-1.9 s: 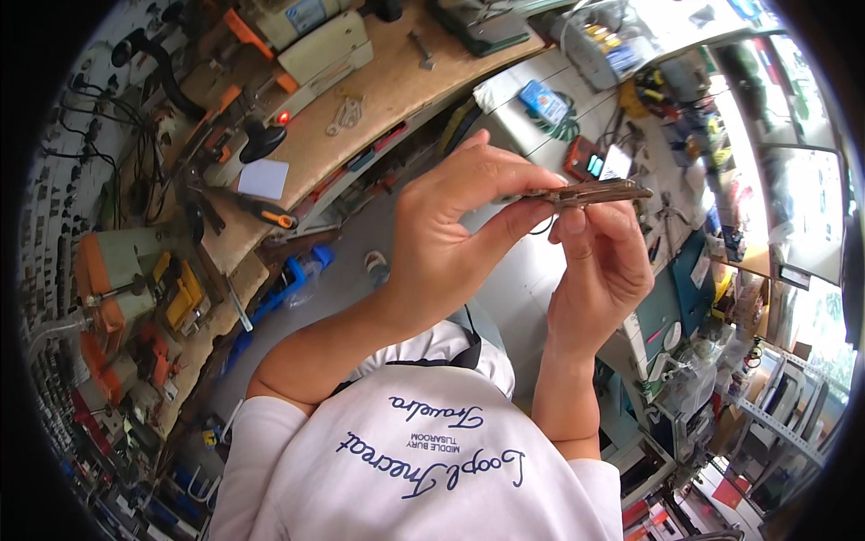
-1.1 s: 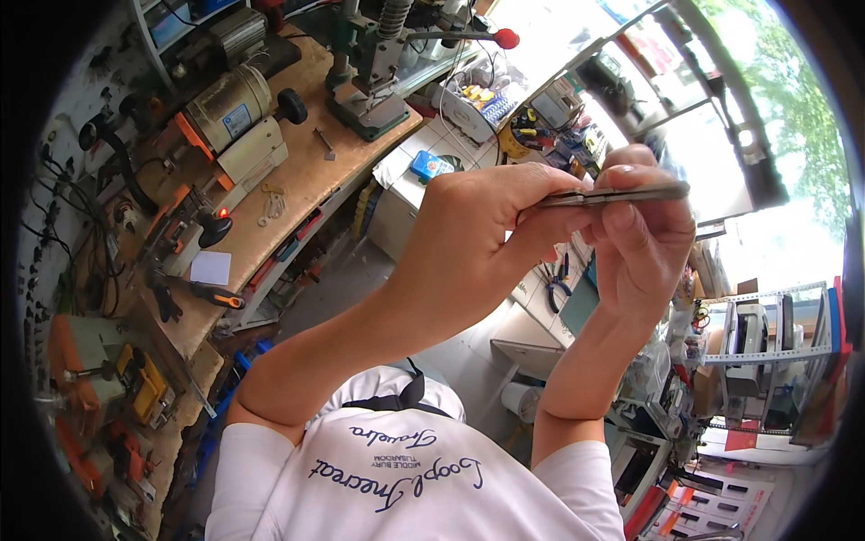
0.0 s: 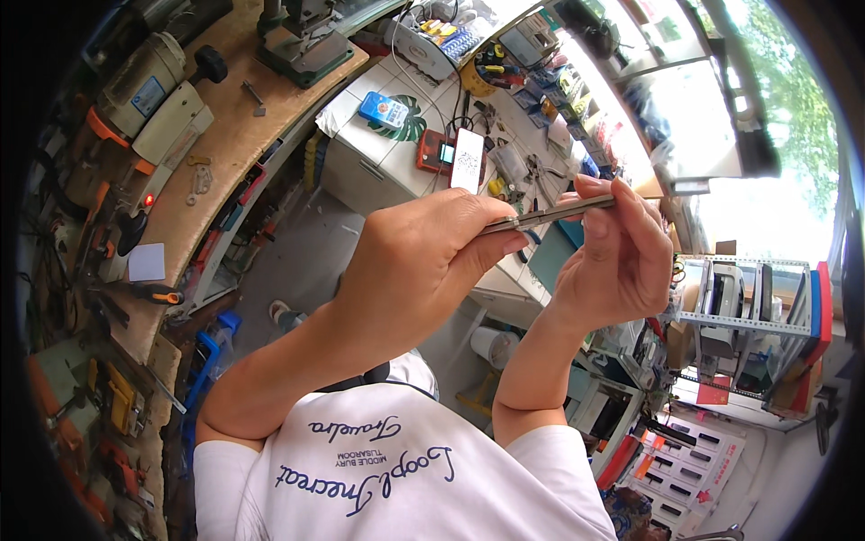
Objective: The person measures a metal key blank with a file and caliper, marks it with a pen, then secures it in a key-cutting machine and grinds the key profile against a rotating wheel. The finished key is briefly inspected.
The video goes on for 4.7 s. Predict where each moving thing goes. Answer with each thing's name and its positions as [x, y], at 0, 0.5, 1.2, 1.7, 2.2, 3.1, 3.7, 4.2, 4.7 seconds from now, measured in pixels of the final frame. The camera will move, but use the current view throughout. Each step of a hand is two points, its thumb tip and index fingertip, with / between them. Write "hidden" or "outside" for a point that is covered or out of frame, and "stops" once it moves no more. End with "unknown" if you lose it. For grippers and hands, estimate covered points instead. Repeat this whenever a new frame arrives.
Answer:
metal key with ring: [551, 211] [564, 271] [534, 221] [477, 264] [525, 246] [537, 237] [512, 213] [566, 217] [553, 227]
metal key blank: [551, 216] [566, 277] [534, 226] [476, 266] [525, 247] [537, 238] hidden hidden hidden
pink-handled pick tool: [565, 290] [565, 290] [565, 290] [565, 290] [565, 290] [568, 292] [548, 242] [541, 239] [541, 239]
left hand: [509, 238]/[504, 219] [526, 289]/[522, 294] [500, 253]/[492, 232] [452, 272]/[456, 264] [524, 247]/[526, 243] [531, 239]/[528, 241] [515, 220]/[510, 225] [568, 223]/[562, 227] [585, 233]/[580, 237]
right hand: [585, 207]/[621, 188] [636, 297]/[618, 246] [580, 215]/[605, 195] [513, 262]/[535, 252] [568, 247]/[567, 233] [566, 285]/[568, 276] [567, 262]/[569, 248] [680, 290]/[681, 288] [670, 261]/[671, 262]

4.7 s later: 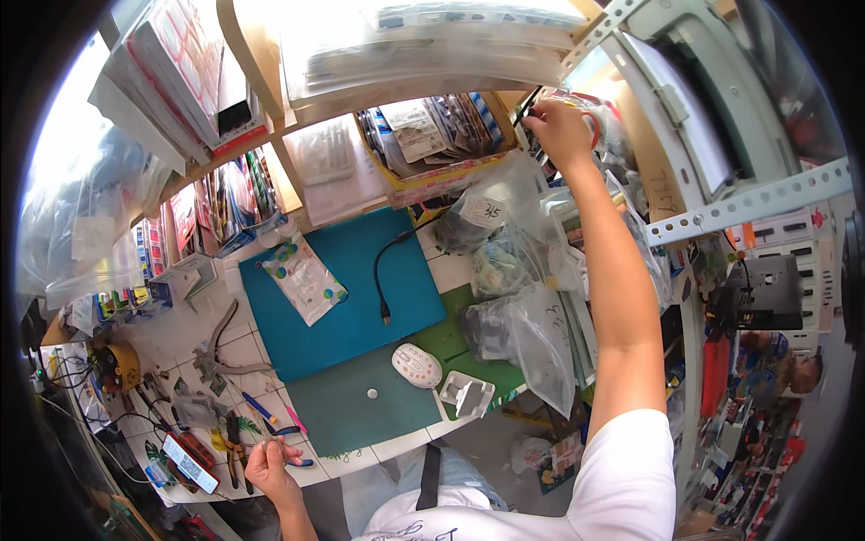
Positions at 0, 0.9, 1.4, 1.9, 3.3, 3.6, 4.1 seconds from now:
metal key with ring: [252, 471] [271, 500] [283, 489] [282, 486] stops
metal key blank: hidden [272, 501] [284, 489] [282, 486] stops
black marker pen: [527, 108] [284, 439] [267, 405] [283, 501] [278, 497] stops
black pen cap: [535, 95] [274, 413] [257, 403] stops
left hand: [269, 441]/[280, 440] [276, 514]/[284, 508] [288, 501]/[293, 497] [290, 496]/[289, 495] stops
right hand: [531, 119]/[537, 114] [296, 447]/[291, 453] [274, 413]/[267, 401] [284, 505]/[278, 492] [277, 500]/[276, 488] stops

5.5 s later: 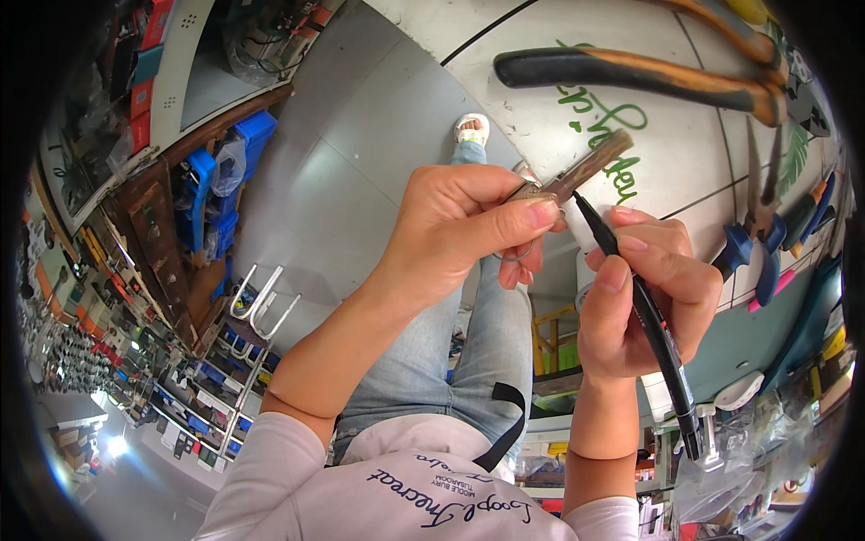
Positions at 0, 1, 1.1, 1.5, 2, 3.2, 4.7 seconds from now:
metal key with ring: [574, 176] [576, 182] [590, 199] [726, 399] [758, 484] [750, 481] [752, 477]
metal key blank: [577, 180] [579, 185] [593, 202] [724, 401] [757, 486] [749, 482] [751, 478]
black marker pen: [643, 308] [669, 325] [686, 354] [733, 412] [716, 366] outside outside
left hand: [547, 208]/[549, 226] [547, 214]/[550, 237] [555, 234]/[559, 255] [701, 451]/[677, 420] [738, 507]/[725, 492] [725, 505]/[721, 485] [727, 505]/[718, 483]
right hand: [613, 255]/[642, 244] [643, 311]/[678, 276] [672, 352]/[697, 317] [727, 409]/[761, 407] [724, 368]/[744, 354] outside/[732, 531] [720, 532]/[732, 527]

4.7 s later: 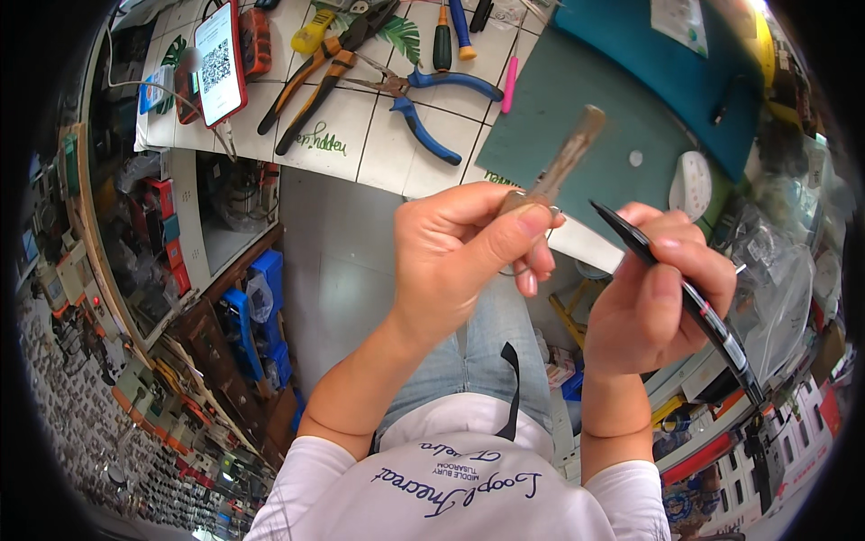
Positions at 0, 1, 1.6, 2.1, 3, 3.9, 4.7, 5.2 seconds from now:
metal key with ring: [561, 165] [350, 222] [323, 122] [451, 105] [507, 51] [151, 293] [158, 451] [171, 459]
metal key blank: [562, 168] [355, 223] [347, 120] [471, 113] [515, 62] hidden [157, 447] [171, 455]
black marker pen: [685, 292] [557, 120] [491, 91] [567, 143] [564, 220] hidden hidden hidden
black pen cap: [481, 15] [481, 15] [464, 17] [497, 141] [524, 197] hidden hidden hidden
left hand: [532, 204]/[547, 215] [352, 240]/[370, 240] [336, 145]/[362, 117] [450, 145]/[477, 129] [494, 121]/[505, 110] [164, 278]/[171, 255] [164, 451]/[162, 443] [178, 460]/[179, 455]
right hand: [655, 262]/[671, 241] [566, 121]/[547, 93] [473, 39]/[482, 10] [541, 163]/[544, 125] [555, 246]/[545, 195] [530, 111]/[530, 79] [161, 452]/[166, 448] [173, 458]/[176, 457]

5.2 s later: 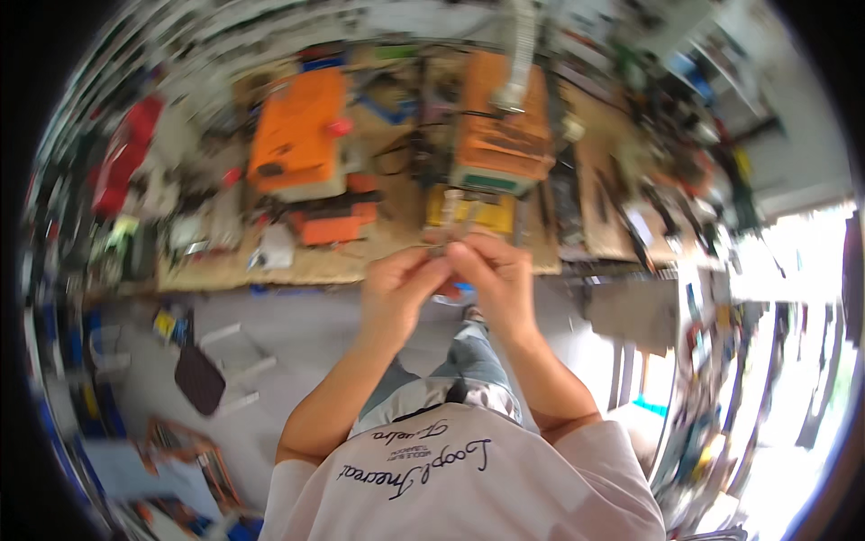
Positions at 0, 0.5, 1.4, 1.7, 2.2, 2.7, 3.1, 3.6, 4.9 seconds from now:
metal key with ring: [445, 227] [674, 235] [700, 257] [687, 241] [689, 232] stops
metal key blank: [449, 230] [665, 252] [738, 271] [716, 278] [713, 266] [650, 197] stops
left hand: [446, 262]/[455, 266] [662, 254]/[658, 263] [692, 269]/[689, 262] [678, 244]/[679, 238] [699, 277]/[694, 277] [642, 194]/[646, 187] stops
right hand: [457, 247]/[449, 254] [672, 265]/[660, 249] [747, 274]/[746, 271] [727, 280]/[725, 277] [727, 260]/[724, 263] [683, 239]/[683, 236] [643, 244]/[658, 228] [641, 249]/[658, 225] [647, 244]/[655, 223]

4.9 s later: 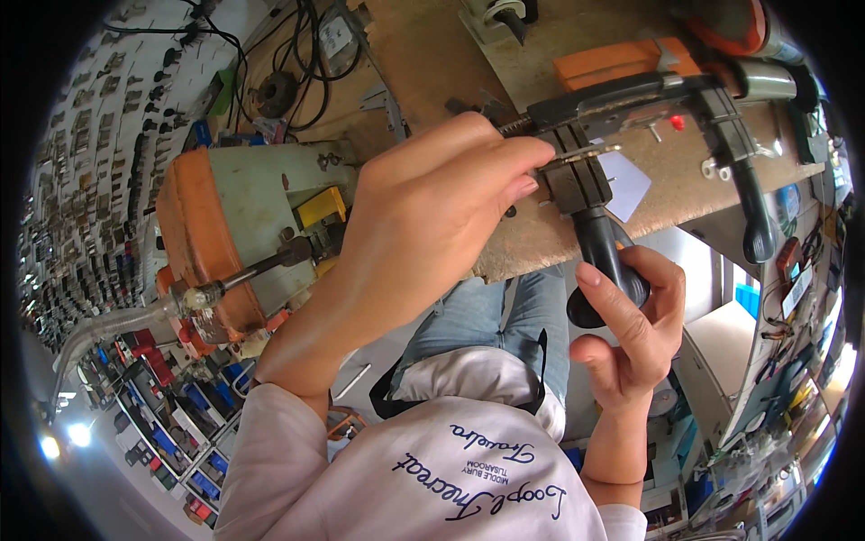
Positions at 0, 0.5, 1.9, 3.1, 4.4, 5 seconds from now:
metal key blank: [574, 157] [576, 149] [560, 136] [532, 121] stops
black clamp handle: [607, 288] [617, 289] [615, 296] [616, 101] [668, 50] [674, 41]
key-cutting machine carriage: [635, 108] [635, 108] [635, 108] [625, 44] [651, 24] [662, 21]
left hand: [512, 182]/[537, 149] [523, 169]/[542, 138] [538, 158]/[567, 117] [556, 213]/[540, 156] [668, 211]/[605, 147] [685, 206]/[614, 134]
right hand: [560, 325]/[583, 270] [583, 304]/[599, 283] [640, 268]/[609, 258] unknown

